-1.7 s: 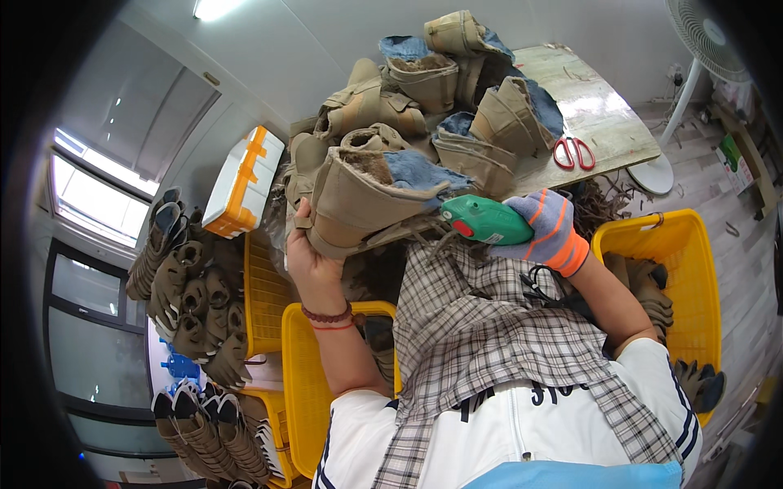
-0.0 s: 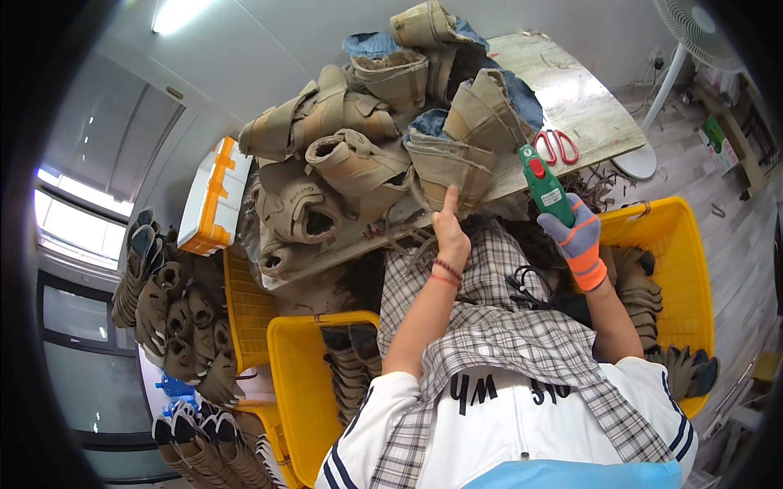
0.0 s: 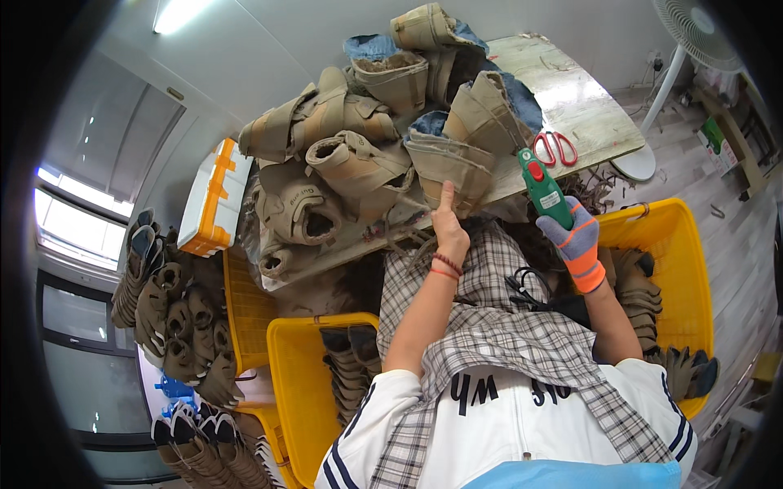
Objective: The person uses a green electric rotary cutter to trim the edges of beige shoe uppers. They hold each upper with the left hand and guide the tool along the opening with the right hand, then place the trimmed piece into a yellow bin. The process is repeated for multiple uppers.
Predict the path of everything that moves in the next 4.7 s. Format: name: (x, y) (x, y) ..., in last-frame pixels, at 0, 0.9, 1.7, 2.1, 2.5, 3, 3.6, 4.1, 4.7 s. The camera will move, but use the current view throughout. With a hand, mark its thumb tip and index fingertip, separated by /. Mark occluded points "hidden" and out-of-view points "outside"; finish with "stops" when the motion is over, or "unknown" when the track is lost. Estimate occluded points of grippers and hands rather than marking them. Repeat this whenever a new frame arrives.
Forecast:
green electric cutter: (544, 192) (481, 223) (470, 189) (475, 170) (514, 201) (514, 231) (490, 236) (466, 225) (451, 193)
beige shoe upper: (450, 175) (384, 215) (381, 202) (396, 215) (353, 243) (371, 234) (384, 228) (358, 219) (363, 207)
beige shoe upper: (443, 139) (399, 151) (385, 122) (395, 126) (396, 195) (414, 195) (418, 181) (375, 145) (361, 127)
left hand: (446, 189)/(449, 191) (393, 251)/(387, 237) (413, 258)/(408, 237) (403, 271)/(399, 250) (293, 236)/(305, 218) (300, 230)/(313, 216) (314, 233)/(324, 214) (333, 256)/(323, 225) (385, 259)/(383, 245)
right hand: (538, 221)/(549, 206) (481, 257)/(496, 225) (469, 225)/(486, 211) (474, 196)/(487, 196) (514, 233)/(531, 207) (520, 257)/(537, 227) (497, 266)/(511, 232) (469, 266)/(480, 226) (454, 233)/(465, 207)

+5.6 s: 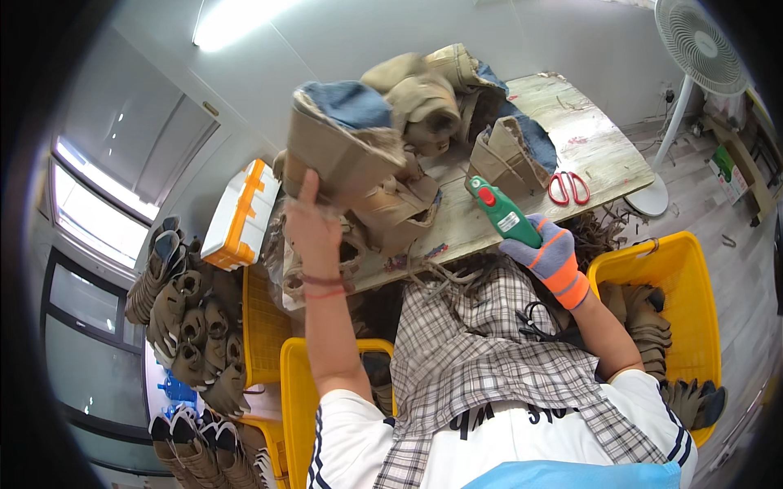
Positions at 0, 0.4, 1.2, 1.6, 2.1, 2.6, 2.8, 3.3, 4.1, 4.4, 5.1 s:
green electric cutter: (504, 215) (479, 242) (493, 215) (509, 194) (502, 258) (497, 263) (492, 267) (471, 265) (473, 226) (538, 200) (559, 223)
beige shoe upper: (343, 144) (394, 190) (410, 190) (410, 208) (364, 222) (376, 234) (376, 233) (367, 217) (383, 181) (336, 96) (353, 112)
beige shoe upper: (418, 104) (491, 132) (491, 132) (491, 132) hidden hidden hidden hidden hidden hidden hidden
left hand: (310, 173)/(304, 161) (385, 236)/(376, 219) (420, 268)/(429, 251) (407, 276)/(408, 258) (293, 233)/(302, 222) (309, 238)/(318, 226) (310, 239)/(318, 228) (301, 250)/(309, 227) (379, 235)/(370, 215) (325, 122)/(311, 107) (479, 167)/(474, 165)
right hand: (501, 248)/(517, 227) (479, 277)/(497, 251) (492, 244)/(501, 238) (510, 224)/(516, 222) (504, 286)/(523, 258) (503, 288)/(521, 261) (497, 290)/(515, 262) (475, 297)/(492, 261) (472, 265)/(485, 233) (532, 229)/(540, 218) (552, 246)/(562, 242)

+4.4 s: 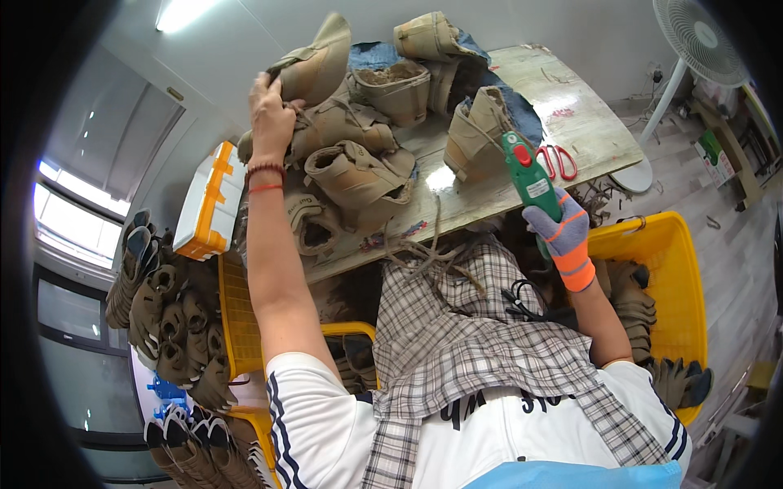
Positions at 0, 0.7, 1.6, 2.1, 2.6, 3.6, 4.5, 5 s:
green electric cutter: (531, 178) (550, 203) (478, 223) (487, 230) (486, 208) (513, 188) (504, 235) (499, 236)
beige shoe upper: (312, 67) (330, 83) stops
beige shoe upper: (481, 137) (486, 134) (399, 189) (406, 189) (402, 179) (391, 209) stops
beige shoe upper: (515, 115) (517, 116) (495, 139) stops
left hand: (299, 94)/(283, 79) (465, 141)/(459, 139) (413, 225)/(402, 212) (415, 225)/(406, 209) (429, 231)/(424, 224) (337, 221)/(349, 199) (318, 205)/(340, 193) (326, 202)/(346, 187)
right hand: (524, 209)/(532, 197) (543, 226)/(552, 222) (475, 257)/(494, 234) (484, 264)/(501, 240) (485, 240)/(498, 232) (511, 220)/(522, 205) (508, 261)/(523, 235) (503, 265)/(518, 236)

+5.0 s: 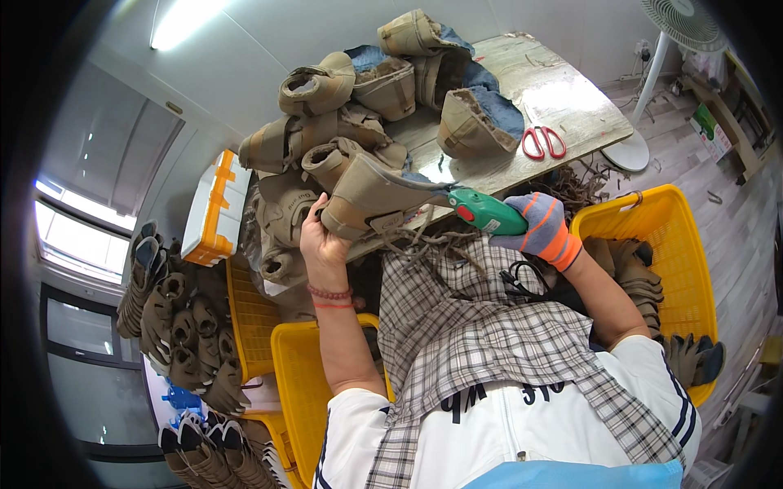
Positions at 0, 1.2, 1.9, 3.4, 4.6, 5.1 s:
green electric cutter: (487, 213) (455, 205) (508, 168) (515, 204) (505, 211) (506, 192)
beige shoe upper: (377, 198) (353, 156) (291, 34) (302, 51) stops
beige shoe upper: (480, 125) (480, 125) (480, 125) (432, 170) (432, 163) (441, 156)
left hand: (320, 195)/(338, 180) (350, 217)/(336, 187) (280, 70)/(264, 56) (426, 180)/(422, 172) (429, 187)/(421, 174) (456, 199)/(450, 194)
right hand: (493, 241)/(506, 211) (461, 243)/(471, 204) (504, 199)/(517, 182) (512, 227)/(528, 218) (503, 238)/(521, 220) (505, 217)/(517, 209)

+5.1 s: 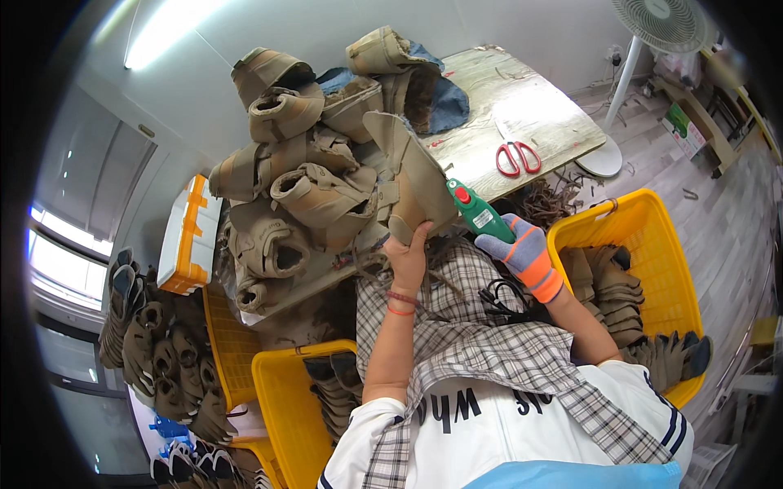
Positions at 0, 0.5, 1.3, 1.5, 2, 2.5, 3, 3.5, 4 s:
green electric cutter: (480, 214) (492, 201) (504, 221) (502, 224) (491, 236) (485, 233) (469, 219) (464, 195) (562, 166)
beige shoe upper: (411, 181) (414, 178) (379, 192) (376, 196) (373, 200) (380, 196) (386, 168) (391, 152) (465, 160)
left hand: (428, 224)/(422, 218) (433, 234)/(430, 234) (323, 186)/(341, 172) (321, 190)/(338, 177) (319, 195)/(333, 184) (328, 186)/(345, 173) (333, 181)/(348, 162) (381, 190)/(383, 173) (437, 182)/(438, 177)
right hand: (479, 240)/(491, 231) (490, 222)/(496, 225) (501, 248)/(519, 223) (499, 249)/(517, 226) (495, 261)/(506, 237) (487, 259)/(504, 234) (473, 251)/(487, 222) (464, 227)/(474, 211) (556, 176)/(553, 189)

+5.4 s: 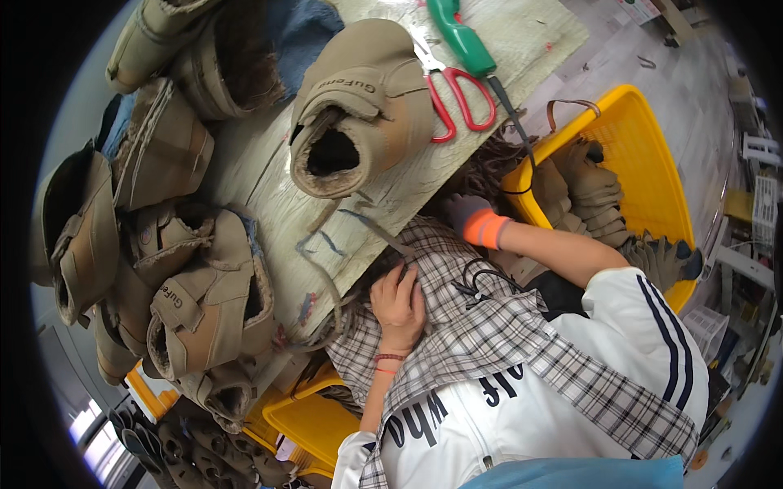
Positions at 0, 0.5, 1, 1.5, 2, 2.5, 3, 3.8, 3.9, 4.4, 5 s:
beige shoe upper: (86, 251) (86, 251) (86, 251) (86, 251) (86, 251) (92, 252) (90, 242) (90, 300) stops
beige shoe upper: hidden hidden (473, 231) (415, 419) (266, 312) (246, 312) stops
nested beige shoe uppers: (159, 144) (159, 144) (159, 144) (159, 144) (159, 144) (151, 151) (154, 141) (191, 317) (231, 306) (328, 412) (348, 430)
beige shoe upper: hidden hidden hidden hidden hidden hidden hidden hidden hidden (334, 427) (281, 444)
left hand: (413, 287)/(412, 268) (399, 294)/(395, 273) (416, 275)/(397, 259) (308, 354)/(309, 334) (179, 323)/(147, 323) (91, 264)/(71, 260) (109, 259)/(92, 250) (375, 419)/(381, 420) (372, 403)/(358, 391) (350, 454)/(336, 420) outside/(290, 470)
right hand: (452, 219)/(452, 210) (437, 195)/(431, 181) (468, 216)/(481, 203) (454, 377)/(456, 343) (219, 227)/(232, 204) (208, 142)/(188, 118) (196, 113)/(180, 105) (345, 335)/(314, 317) (372, 329)/(347, 299) (406, 411)/(398, 393) (420, 424)/(409, 413)

